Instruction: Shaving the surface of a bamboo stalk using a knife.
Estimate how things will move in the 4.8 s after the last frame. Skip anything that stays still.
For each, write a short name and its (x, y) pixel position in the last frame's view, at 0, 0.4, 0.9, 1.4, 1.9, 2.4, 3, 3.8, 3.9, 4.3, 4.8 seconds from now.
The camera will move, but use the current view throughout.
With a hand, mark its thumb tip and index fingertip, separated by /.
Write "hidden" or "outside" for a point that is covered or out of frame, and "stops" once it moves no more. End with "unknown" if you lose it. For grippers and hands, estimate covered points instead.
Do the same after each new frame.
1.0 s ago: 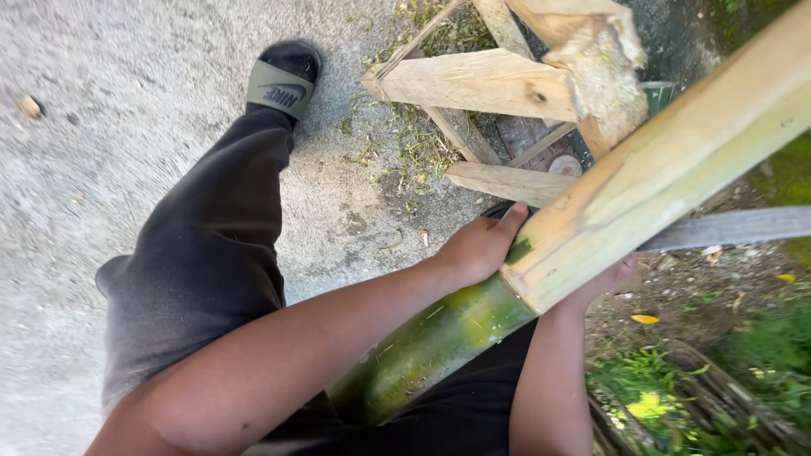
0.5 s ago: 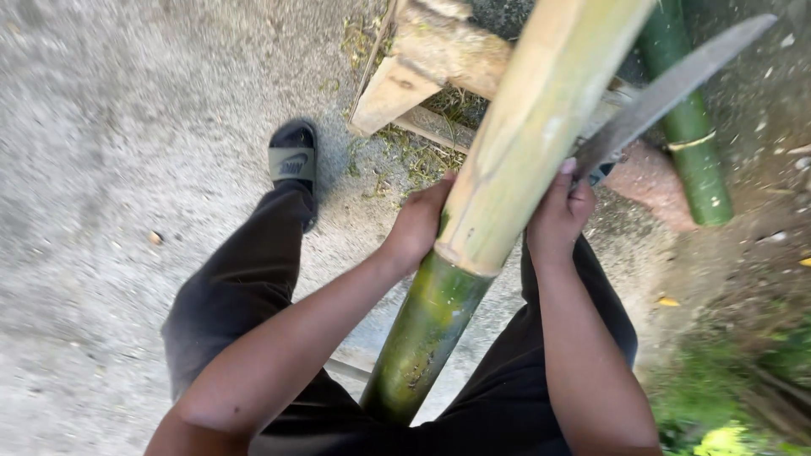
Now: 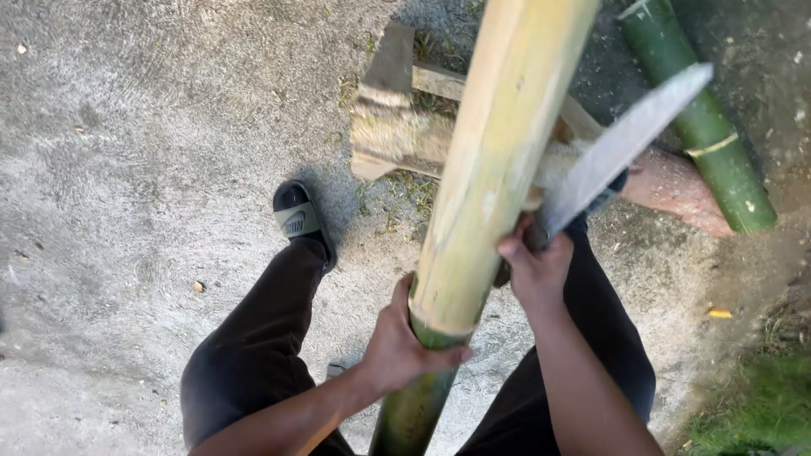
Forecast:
long partly shaved bamboo stalk: (479, 203) (480, 211) (462, 255) (385, 380) stops
long knife with wooden handle: (602, 167) (648, 190) (635, 204) (546, 336) (455, 306) (454, 196) (447, 215) (442, 223) (447, 204) (431, 253) (420, 302)
left hand: (472, 356)/(425, 272) (448, 371)/(451, 273) (443, 353)/(417, 260) (469, 440)/(462, 374) (409, 348)/(380, 305) (456, 162)/(393, 179) (432, 186)/(392, 204) (432, 189)/(386, 213) (434, 172)/(393, 192) (414, 228)/(378, 240) (404, 281)/(372, 290)
right hand: (506, 241)/(515, 235) (518, 241)/(534, 240) (595, 261)/(553, 248) (492, 382)/(471, 361) (519, 292)/(554, 290) (506, 145)/(512, 188) (498, 173)/(502, 212) (495, 184)/(499, 218) (502, 165)/(505, 202) (483, 216)/(488, 253) (467, 273)/(473, 299)

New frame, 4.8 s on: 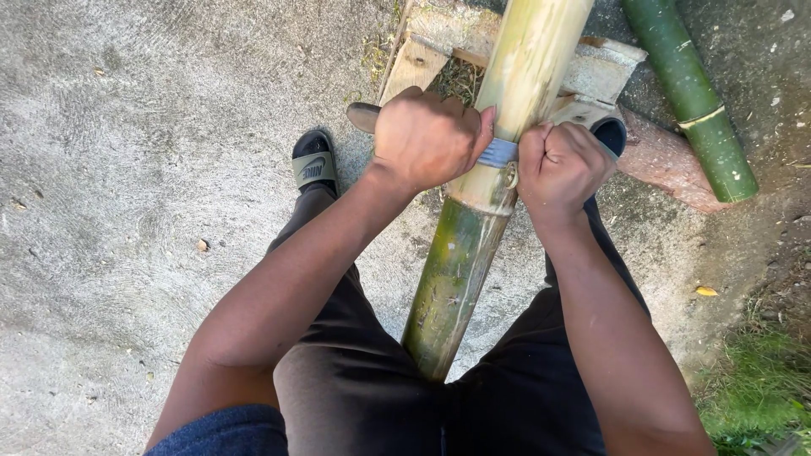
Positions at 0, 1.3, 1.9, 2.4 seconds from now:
long knife with wooden handle: (498, 152) (534, 87) (527, 102) (503, 148)
left hand: (495, 112)/(454, 138) (534, 34)/(487, 68) (524, 58)/(477, 91) (497, 107)/(453, 134)
right hand: (546, 122)/(545, 156) (596, 50)/(587, 96) (586, 69)/(572, 110) (556, 115)/(552, 151)

